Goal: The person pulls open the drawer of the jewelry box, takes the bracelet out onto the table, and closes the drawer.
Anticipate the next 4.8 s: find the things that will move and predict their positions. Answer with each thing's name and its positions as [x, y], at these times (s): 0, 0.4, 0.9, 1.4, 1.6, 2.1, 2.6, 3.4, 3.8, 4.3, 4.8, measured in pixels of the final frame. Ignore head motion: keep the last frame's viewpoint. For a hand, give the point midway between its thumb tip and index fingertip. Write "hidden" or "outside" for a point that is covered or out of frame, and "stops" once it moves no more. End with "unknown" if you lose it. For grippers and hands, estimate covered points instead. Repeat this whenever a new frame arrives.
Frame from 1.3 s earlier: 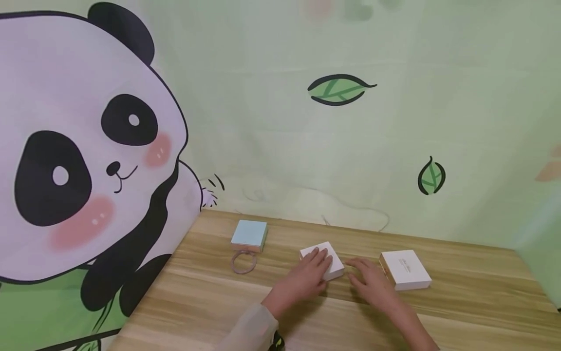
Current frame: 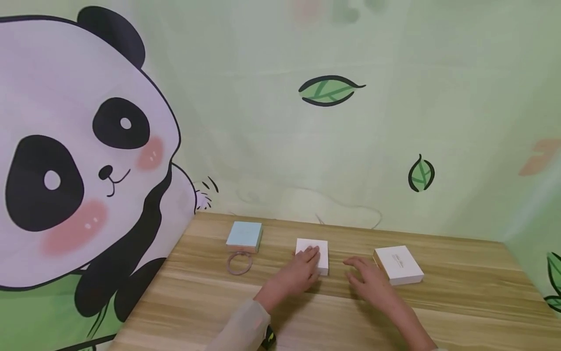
right hand: [337, 259] [336, 260] [338, 261] [335, 261] [333, 260] [329, 260] stops

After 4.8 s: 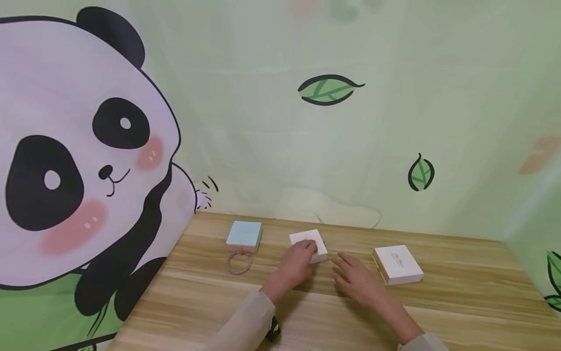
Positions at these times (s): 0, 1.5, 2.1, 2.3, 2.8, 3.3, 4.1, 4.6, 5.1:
left hand: [306, 252] [302, 240] stops
right hand: [326, 258] [317, 244] [316, 239] [315, 240] [316, 241] [321, 243] [339, 246] [340, 240] [319, 234]

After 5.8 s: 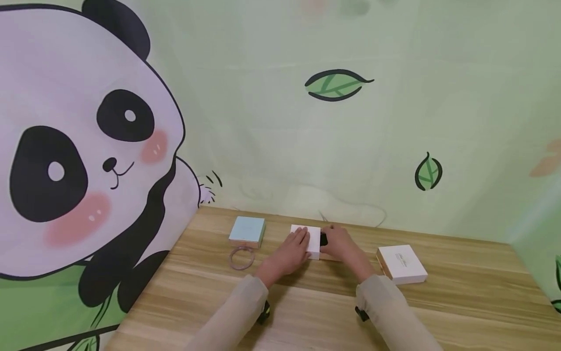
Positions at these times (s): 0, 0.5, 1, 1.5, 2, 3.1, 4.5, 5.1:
silver bangle bracelet: hidden hidden [331, 246] [331, 247] [330, 246] [312, 273] [313, 275] [316, 276]
right hand: [313, 235] [317, 240] [316, 239] [316, 240] [318, 240] [304, 266] [302, 267] [331, 248]

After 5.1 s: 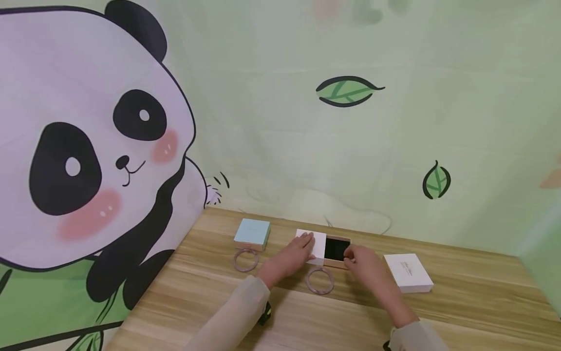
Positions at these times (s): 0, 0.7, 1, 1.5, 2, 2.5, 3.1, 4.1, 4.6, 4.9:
right hand: [337, 253] [344, 258] [343, 260] [343, 259] [338, 257] [335, 257] [333, 256] [318, 255] [323, 255] [331, 256]

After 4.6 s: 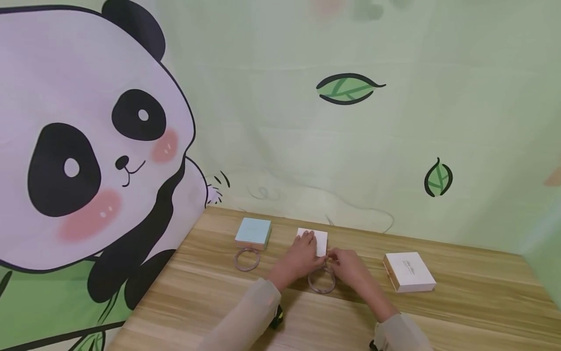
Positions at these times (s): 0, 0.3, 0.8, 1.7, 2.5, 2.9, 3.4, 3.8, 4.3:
left hand: [314, 241] [314, 241] [313, 241] [315, 245] [315, 240] [315, 239] [315, 240] [305, 241] [308, 261]
right hand: [324, 254] [332, 255] [339, 258] [337, 263] [334, 264] [332, 263] [337, 264] [342, 264] [349, 267]

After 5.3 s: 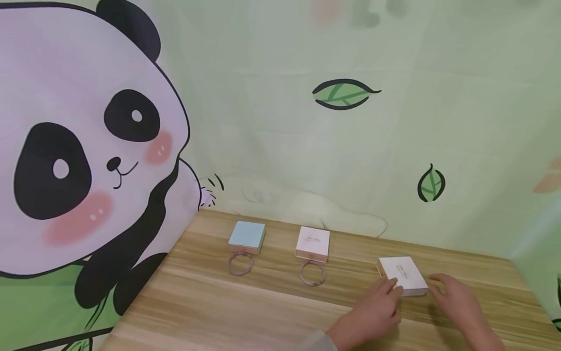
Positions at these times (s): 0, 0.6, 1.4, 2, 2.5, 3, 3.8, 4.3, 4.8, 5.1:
white jewelry box with gold lettering: [402, 276] [403, 275] [398, 272] [399, 272] [399, 272] [395, 268] stops
left hand: [386, 288] [401, 284] [393, 276] [403, 268] [406, 270] [404, 272] [393, 270] [388, 267] [396, 266] [395, 261]
right hand: [415, 272] [421, 277] [417, 279] [418, 274] [417, 275] [418, 278] [419, 279] stops

